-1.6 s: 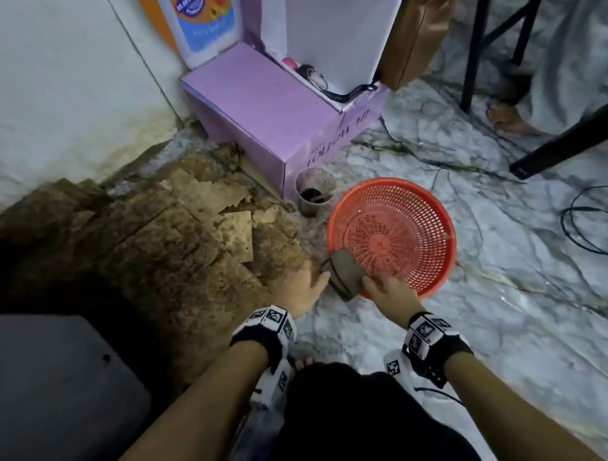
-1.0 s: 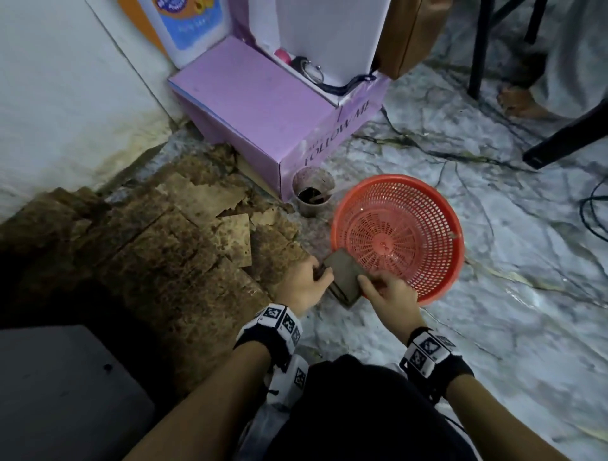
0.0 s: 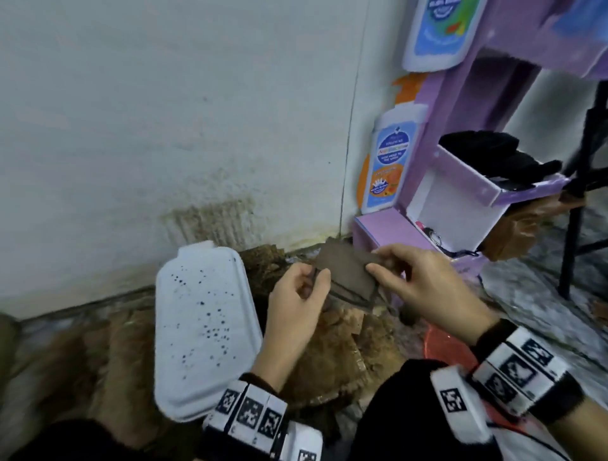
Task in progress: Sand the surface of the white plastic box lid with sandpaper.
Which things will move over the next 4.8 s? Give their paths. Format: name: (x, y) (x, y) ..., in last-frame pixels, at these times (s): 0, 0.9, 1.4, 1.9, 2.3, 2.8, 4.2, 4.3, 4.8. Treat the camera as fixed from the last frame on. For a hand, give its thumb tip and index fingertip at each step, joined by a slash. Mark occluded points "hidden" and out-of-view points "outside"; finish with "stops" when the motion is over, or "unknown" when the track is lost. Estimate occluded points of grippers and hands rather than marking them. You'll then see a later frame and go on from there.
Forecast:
folded dark sandpaper: (346, 272) (220, 358) (202, 363) (202, 319) (214, 379) (212, 319) (212, 282) (211, 272) (213, 290)
plastic box with white lid: (207, 331) (207, 331) (216, 324) stops
left hand: (326, 271)/(320, 289) (213, 336)/(208, 331) (177, 375)/(138, 341) (208, 412)/(144, 339) (212, 410)/(156, 333) (210, 405)/(152, 334) (208, 401)/(146, 333) (207, 401)/(138, 336) (208, 407)/(135, 342)
right hand: (369, 270)/(371, 263) (232, 371)/(247, 356) (200, 374)/(204, 329) (200, 321)/(207, 283) (218, 392)/(220, 345) (210, 317)/(214, 282) (210, 283)/(215, 252) (208, 273)/(214, 244) (209, 292)/(218, 257)

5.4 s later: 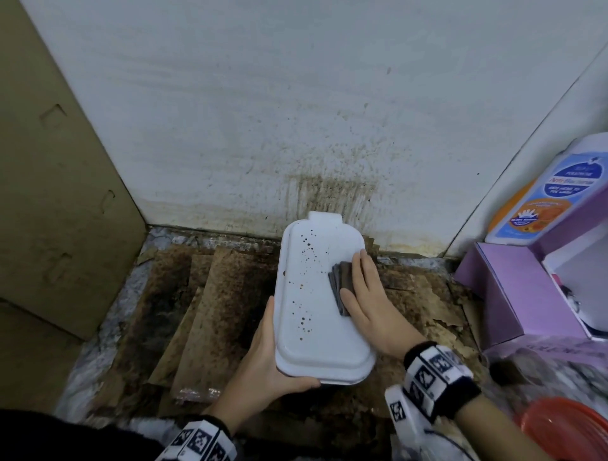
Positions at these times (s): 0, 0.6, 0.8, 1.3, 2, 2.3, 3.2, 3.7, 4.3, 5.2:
folded dark sandpaper: (342, 287) (344, 256) (347, 303) (343, 274) (346, 301) (343, 333) (338, 255) (341, 339) (337, 242) (305, 325)
left hand: (325, 378)/(277, 288) (331, 375)/(289, 286) (331, 377)/(293, 291) (332, 372)/(293, 285) (332, 376)/(294, 286) (333, 378)/(290, 288) (334, 373)/(296, 285) (327, 381)/(277, 293) (326, 375)/(276, 288) (307, 352)/(279, 300)
right hand: (340, 289)/(355, 252) (342, 258)/(357, 228) (347, 306)/(362, 267) (343, 276)/(356, 242) (345, 304)/(363, 265) (341, 337)/(356, 295) (337, 257)/(344, 230) (340, 349)/(348, 311) (336, 242)/(345, 223) (285, 341)/(300, 306)

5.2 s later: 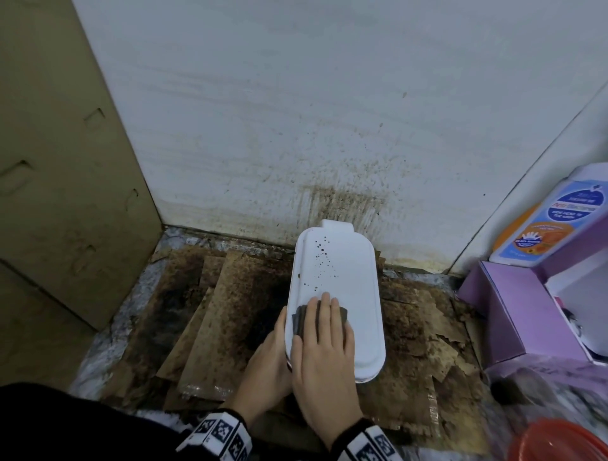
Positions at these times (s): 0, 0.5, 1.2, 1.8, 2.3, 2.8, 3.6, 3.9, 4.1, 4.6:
folded dark sandpaper: (318, 323) (315, 332) (322, 312) (324, 254) (322, 312) (322, 273) (330, 238) (333, 279) (334, 279) (331, 232)
left hand: (319, 349)/(293, 299) (295, 348)/(275, 303) (338, 333)/(330, 297) (336, 267)/(327, 235) (335, 331)/(329, 288) (335, 286)/(323, 251) (340, 243)/(324, 225) (341, 294)/(332, 258) (341, 294)/(334, 257) (337, 239)/(325, 220)
right hand: (299, 337)/(314, 306) (342, 317)/(349, 285) (368, 326)/(384, 296) (371, 326)/(381, 296) (371, 330)/(379, 297) (369, 328)/(375, 295) (368, 326)/(377, 294) (369, 328)/(376, 295) (367, 327)/(375, 295) (366, 323)/(373, 292)

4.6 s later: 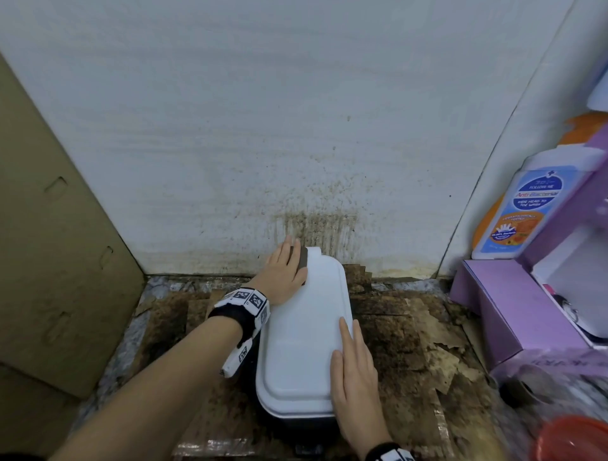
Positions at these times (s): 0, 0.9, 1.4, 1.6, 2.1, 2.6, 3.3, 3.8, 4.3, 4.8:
folded dark sandpaper: (298, 259) (284, 358) (287, 323) (289, 301) (288, 297) (281, 315) (273, 299) (271, 269) (256, 343) (269, 281)
left hand: (303, 267)/(293, 248) (295, 370)/(281, 323) (300, 330)/(285, 291) (297, 301)/(287, 272) (303, 301)/(278, 278) (288, 321)/(266, 296) (266, 297)/(276, 289) (263, 260)/(265, 281) (247, 334)/(265, 326) (262, 274)/(279, 289)

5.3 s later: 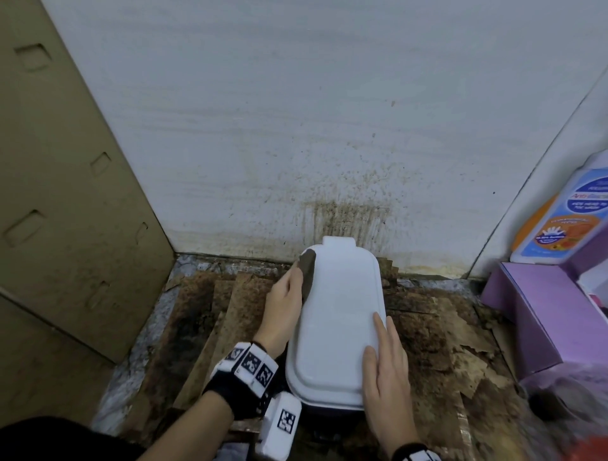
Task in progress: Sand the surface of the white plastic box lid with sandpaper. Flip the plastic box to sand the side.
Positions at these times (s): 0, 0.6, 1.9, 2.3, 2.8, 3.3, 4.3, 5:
folded dark sandpaper: (305, 274) (302, 323) (341, 326) (364, 337) (347, 350) (347, 368) (366, 344) (344, 344)
plastic box with white lid: (336, 325) (339, 324) (340, 327) (343, 330) (342, 328) (340, 327) (325, 324) (306, 321)
left hand: (300, 267)/(308, 263) (291, 315)/(298, 300) (352, 349)/(345, 329) (348, 325)/(338, 289) (307, 338)/(309, 316) (305, 341)/(309, 311) (319, 336)/(314, 309) (301, 326)/(303, 303)
right hand: (367, 346)/(370, 313) (368, 346)/(371, 313) (377, 347)/(385, 317) (396, 333)/(401, 306) (334, 367)/(336, 329) (345, 387)/(348, 345) (359, 341)/(380, 321) (343, 345)/(353, 318)

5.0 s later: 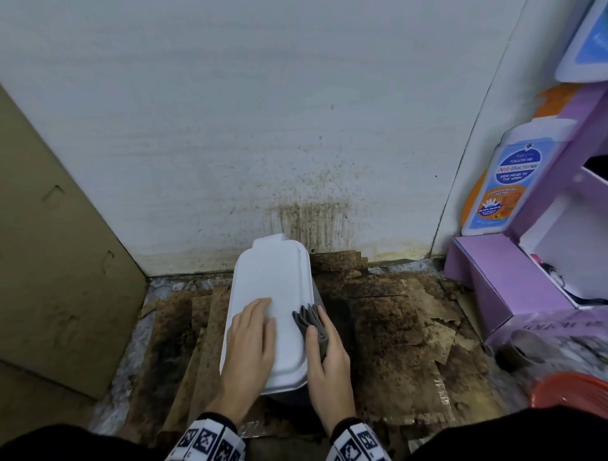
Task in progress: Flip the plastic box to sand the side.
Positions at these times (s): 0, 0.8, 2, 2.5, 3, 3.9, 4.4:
folded dark sandpaper: (312, 329) (319, 340) (303, 353) (305, 356) (312, 363) (310, 361) (275, 333)
plastic box with white lid: (275, 316) (263, 318) (262, 318) (262, 317) (260, 317) stops
left hand: (271, 320)/(271, 300) (266, 315)/(246, 285) (260, 317)/(241, 288) (261, 317)/(244, 287) (260, 317)/(241, 287) (255, 320)/(238, 288) (254, 321)/(236, 288)
right hand: (310, 329)/(317, 305) (328, 332)/(326, 321) (307, 352)/(310, 334) (313, 360)/(312, 339) (316, 362)/(320, 347) (314, 359)/(316, 344) (280, 334)/(282, 310)

